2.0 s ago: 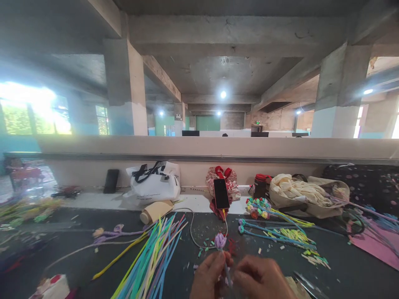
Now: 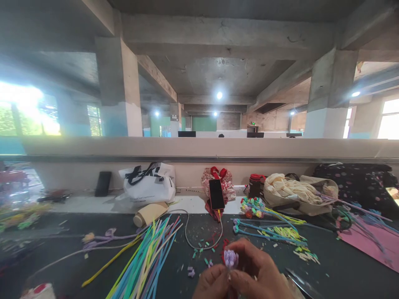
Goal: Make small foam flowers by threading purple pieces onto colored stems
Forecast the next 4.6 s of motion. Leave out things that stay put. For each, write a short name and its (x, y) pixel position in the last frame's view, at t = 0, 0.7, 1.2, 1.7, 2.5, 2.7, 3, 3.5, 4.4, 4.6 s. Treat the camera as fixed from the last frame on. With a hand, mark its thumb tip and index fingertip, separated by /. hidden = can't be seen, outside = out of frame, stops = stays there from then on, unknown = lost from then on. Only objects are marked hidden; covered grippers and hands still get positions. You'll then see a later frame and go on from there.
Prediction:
purple flower on blue stem: (231, 260) (219, 248) (222, 246) (204, 250) (177, 240) (178, 240) (180, 241) (184, 242) (193, 251) (193, 251)
right hand: (230, 275)/(226, 261) (233, 264)/(233, 275) (223, 274)/(225, 290) (250, 274)/(250, 282) (239, 278)/(242, 296) (223, 271)/(230, 285) (211, 267)/(205, 272) (207, 274)/(205, 277) (200, 265)/(200, 271) (199, 267)/(201, 271)

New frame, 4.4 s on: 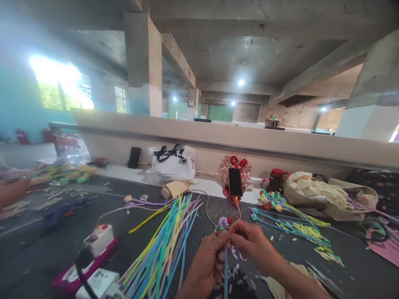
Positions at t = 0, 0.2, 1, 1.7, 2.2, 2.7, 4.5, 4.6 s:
purple flower on blue stem: (224, 225) (223, 225) (247, 243) (273, 259) (268, 249) (267, 247) (274, 252) (276, 253)
left hand: (229, 231)/(228, 244) (229, 232)/(229, 246) (254, 252)/(251, 260) (282, 269)/(280, 279) (273, 257)/(278, 280) (274, 254)/(278, 277) (279, 260)/(285, 291) (284, 264)/(288, 294)
right hand: (231, 237)/(230, 243) (230, 239)/(231, 242) outside outside unknown

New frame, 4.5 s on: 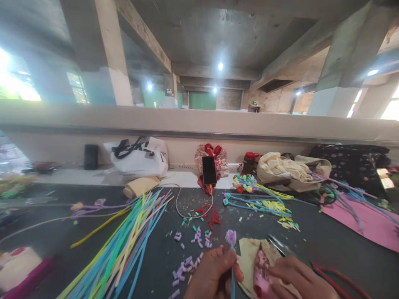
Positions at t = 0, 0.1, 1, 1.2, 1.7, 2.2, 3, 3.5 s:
purple flower on blue stem: (231, 239) (232, 241) (253, 276) (252, 279) (253, 282) (255, 278) (253, 278) (254, 274)
left hand: (233, 248)/(238, 277) (238, 251)/(240, 280) (249, 292)/outside (250, 295)/outside (250, 295)/outside (250, 292)/outside (249, 292)/outside (249, 288)/outside

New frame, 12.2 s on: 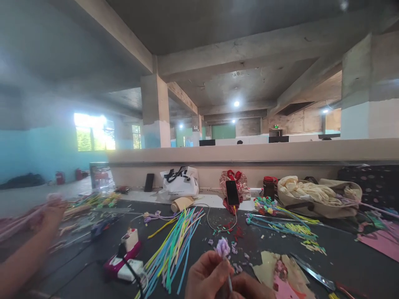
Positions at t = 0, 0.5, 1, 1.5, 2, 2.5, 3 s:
purple flower on blue stem: (223, 249) (232, 255) (240, 261) (242, 264) (232, 249) (223, 242) (180, 189)

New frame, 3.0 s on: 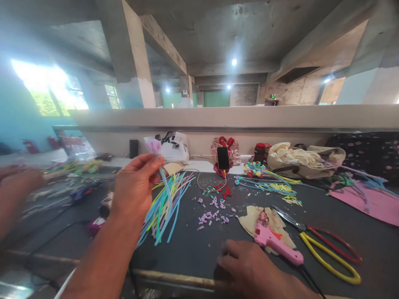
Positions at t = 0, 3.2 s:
purple flower on blue stem: (155, 148) (199, 183)
pink hot glue gun: (272, 239) (260, 232)
left hand: (164, 161)/(160, 159) (204, 191)/(201, 190)
right hand: (226, 280)/(225, 273) (273, 248)/(264, 234)

